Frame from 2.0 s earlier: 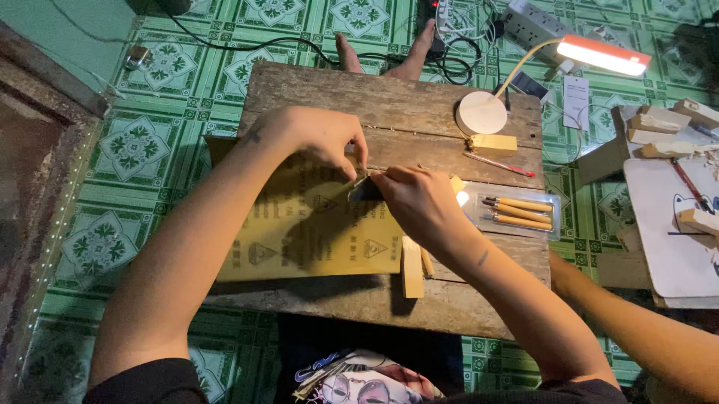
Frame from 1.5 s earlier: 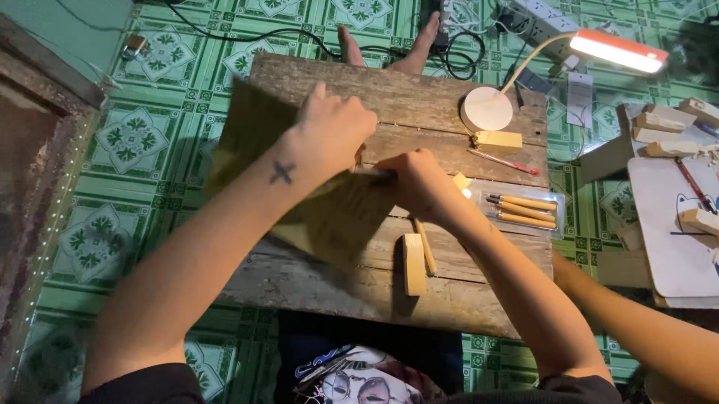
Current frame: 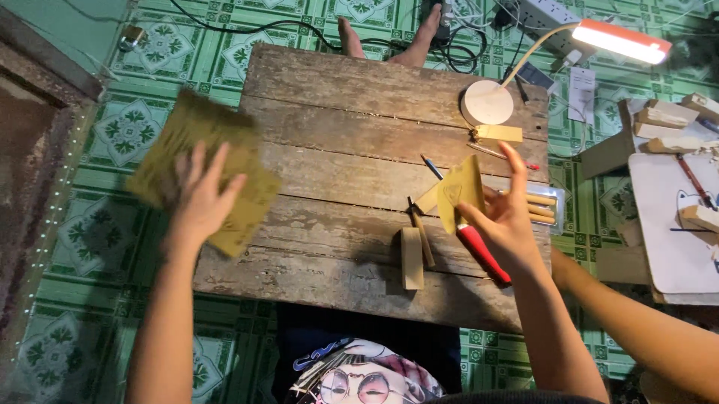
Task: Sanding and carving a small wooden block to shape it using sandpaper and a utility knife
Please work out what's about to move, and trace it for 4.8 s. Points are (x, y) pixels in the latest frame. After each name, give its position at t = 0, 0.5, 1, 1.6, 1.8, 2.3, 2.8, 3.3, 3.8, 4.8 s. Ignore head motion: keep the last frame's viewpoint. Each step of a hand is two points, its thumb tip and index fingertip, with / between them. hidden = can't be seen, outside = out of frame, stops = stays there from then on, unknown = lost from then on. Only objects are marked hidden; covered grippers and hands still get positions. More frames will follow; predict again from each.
large sandpaper sheet: (204, 174) (199, 245) (196, 297) (203, 305) stops
small sandpaper piece: (461, 194) (463, 200) (456, 202) (461, 223) (467, 226) (469, 245) (444, 236) (446, 235) (439, 231) (458, 244)
tapered wooden block: (412, 258) (412, 258) (412, 258) (412, 258) (421, 240) (410, 240) (416, 243) (414, 240) (410, 239) (390, 237)
left hand: (244, 176)/(226, 146) (206, 223)/(206, 205) (163, 293)/(150, 280) (442, 296)/(429, 245) (421, 284)/(435, 232) (394, 260)/(421, 231) (421, 262)/(428, 243) (422, 261)/(410, 215) (412, 259)/(402, 225) (392, 259)/(385, 214)
right hand: (459, 203)/(502, 140) (469, 215)/(469, 188) (463, 224)/(462, 226) (468, 232)/(458, 207) (472, 240)/(470, 221) (452, 257)/(464, 246) (432, 254)/(437, 233) (433, 251)/(438, 226) (428, 250)/(431, 219) (445, 259)/(448, 240)

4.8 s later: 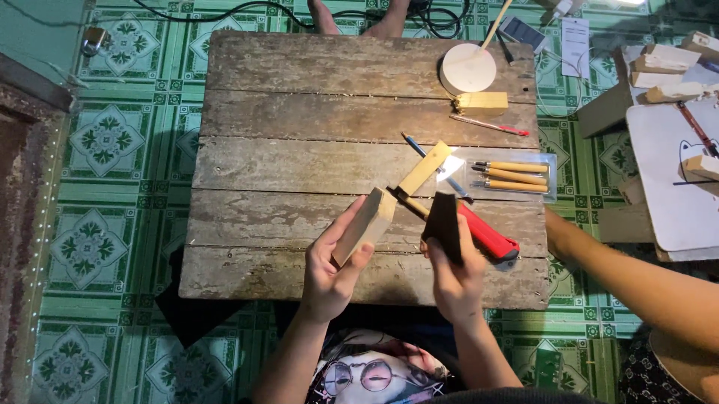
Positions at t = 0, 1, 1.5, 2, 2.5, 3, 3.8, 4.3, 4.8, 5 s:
small sandpaper piece: (443, 224) (418, 206) (422, 205) (466, 216) (397, 303) (400, 291) (405, 268) (405, 252) (420, 237) (428, 224)
tapered wooden block: (364, 227) (380, 246) (381, 245) (364, 237) (371, 238) (369, 244) (365, 248) (361, 242) (354, 221) (372, 228)
left hand: (369, 248)/(361, 201) (385, 260)/(381, 218) (384, 265)/(380, 221) (368, 259)/(367, 213) (374, 268)/(371, 214) (378, 266)/(371, 216) (370, 269)/(366, 218) (361, 261)/(361, 213) (359, 232)/(352, 206) (375, 231)/(375, 219)
right hand: (431, 241)/(431, 221) (416, 233)/(409, 197) (421, 233)/(413, 196) (452, 243)/(455, 208) (409, 310)/(395, 289) (400, 301)/(400, 290) (408, 276)/(403, 269) (415, 267)/(412, 263) (431, 249)/(419, 239) (434, 237)/(435, 228)

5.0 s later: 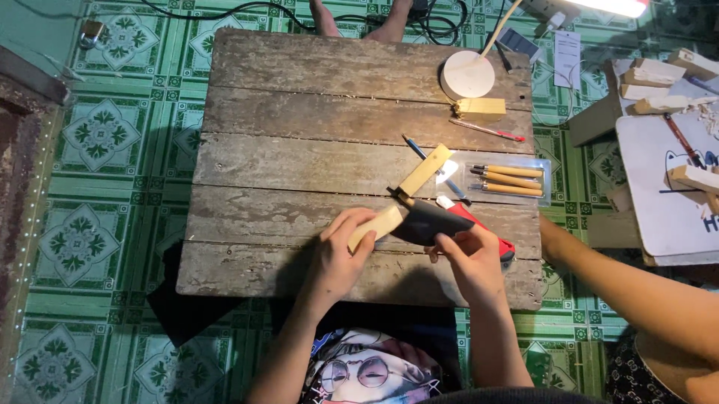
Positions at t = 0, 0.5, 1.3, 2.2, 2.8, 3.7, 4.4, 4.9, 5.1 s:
small sandpaper piece: (428, 224) (414, 222) (101, 273) hidden hidden hidden hidden hidden hidden
tapered wooden block: (374, 227) (372, 232) (372, 232) (372, 232) (372, 232) (372, 232) (395, 230) stops
rectangular wooden block: (425, 169) (425, 169) (425, 169) (425, 169) (425, 169) (425, 169) (437, 139) stops
wood-handled carving chisel: (401, 198) (403, 197) (405, 197) (423, 213) (431, 212) (494, 161) stops
red utility knife: (474, 223) (474, 223) (474, 223) (474, 223) (474, 223) (474, 223) (492, 215) (502, 214) (485, 210)
left hand: (377, 230)/(376, 218) (364, 222)/(378, 213) (110, 288)/(99, 292) (111, 283)/(111, 267) (367, 249)/(363, 224) (368, 237)/(362, 208) (427, 161)/(422, 145) (410, 168)/(408, 149) (401, 216)/(386, 193)
right hand: (433, 238)/(435, 228) (424, 231)/(425, 226) (408, 241)/(412, 206) (441, 228)/(440, 214) (450, 223)/(449, 216) (488, 198)/(492, 190) (476, 236)/(471, 213) (459, 248)/(455, 206) (458, 241)/(451, 207)

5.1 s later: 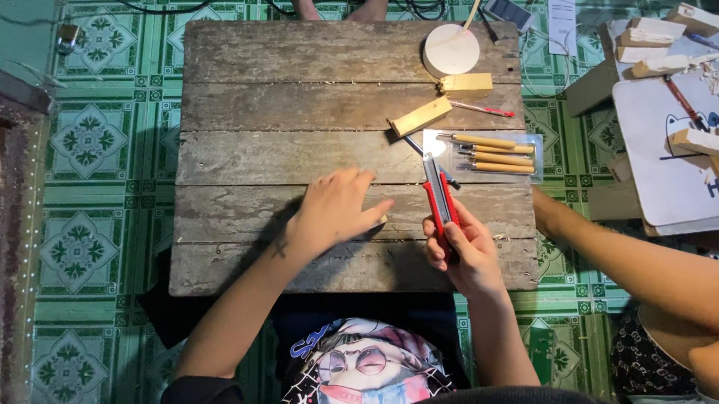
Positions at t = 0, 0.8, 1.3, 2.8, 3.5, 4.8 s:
tapered wooden block: (376, 221) (355, 205) (355, 209) (352, 214) (352, 212) (340, 214)
red utility knife: (442, 202) (439, 206) (403, 229) (398, 229) (398, 226) (427, 214)
left hand: (388, 204)/(372, 181) (373, 217)/(360, 194) (378, 233)/(377, 202) (386, 227)/(359, 226) (392, 219)/(360, 223) (377, 220)/(360, 215)
right hand: (447, 226)/(439, 191) (446, 226)/(444, 198) (409, 247)/(413, 221) (409, 245)/(404, 223) (409, 241)/(406, 219) (429, 237)/(419, 213)

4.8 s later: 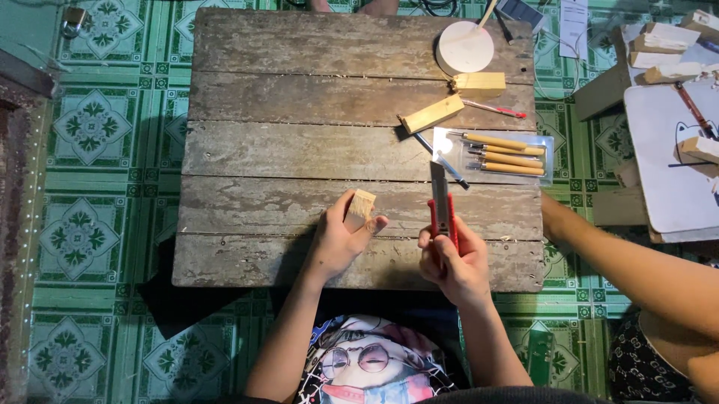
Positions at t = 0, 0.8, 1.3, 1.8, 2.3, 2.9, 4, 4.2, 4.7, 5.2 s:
tapered wooden block: (359, 210) (366, 214) (369, 215) (370, 214) (372, 211) (369, 211) (341, 202) (338, 202) (366, 214) (368, 213)
red utility knife: (443, 213) (407, 231) stops
left hand: (387, 218)/(369, 212) (396, 231)/(371, 202) (398, 230)/(372, 223) (402, 228)/(367, 224) (403, 221)/(375, 221) (400, 228)/(373, 219) (372, 203)/(362, 210) (364, 202)/(360, 204) (389, 228)/(371, 212) (394, 222)/(370, 216)
right hand: (438, 237)/(428, 213) (406, 243)/(403, 221) (410, 246)/(403, 226) (413, 245)/(404, 223) (413, 238)/(406, 219) (407, 243)/(401, 223) (407, 242)/(399, 224) (410, 240)/(402, 223) (407, 246)/(399, 224) (408, 246)/(400, 223)

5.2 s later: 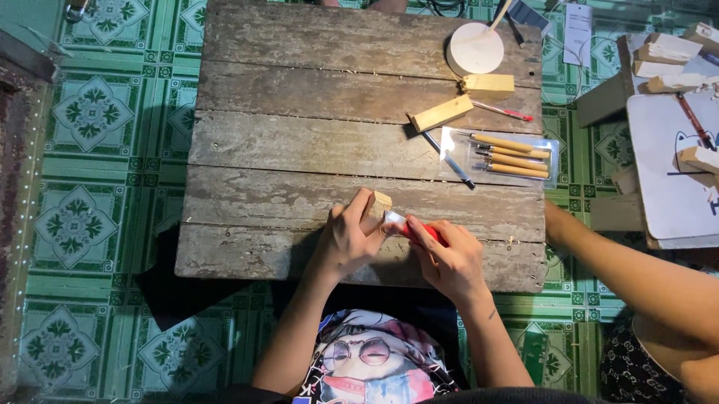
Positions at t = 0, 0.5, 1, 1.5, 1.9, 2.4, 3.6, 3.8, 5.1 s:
left hand: (402, 219)/(377, 213) (404, 220)/(372, 219) (402, 216)/(372, 216) (404, 227)/(378, 216) (405, 222)/(371, 221) (410, 214)/(373, 218) (409, 215)/(372, 213) (407, 221)/(372, 213) (404, 229)/(395, 200)

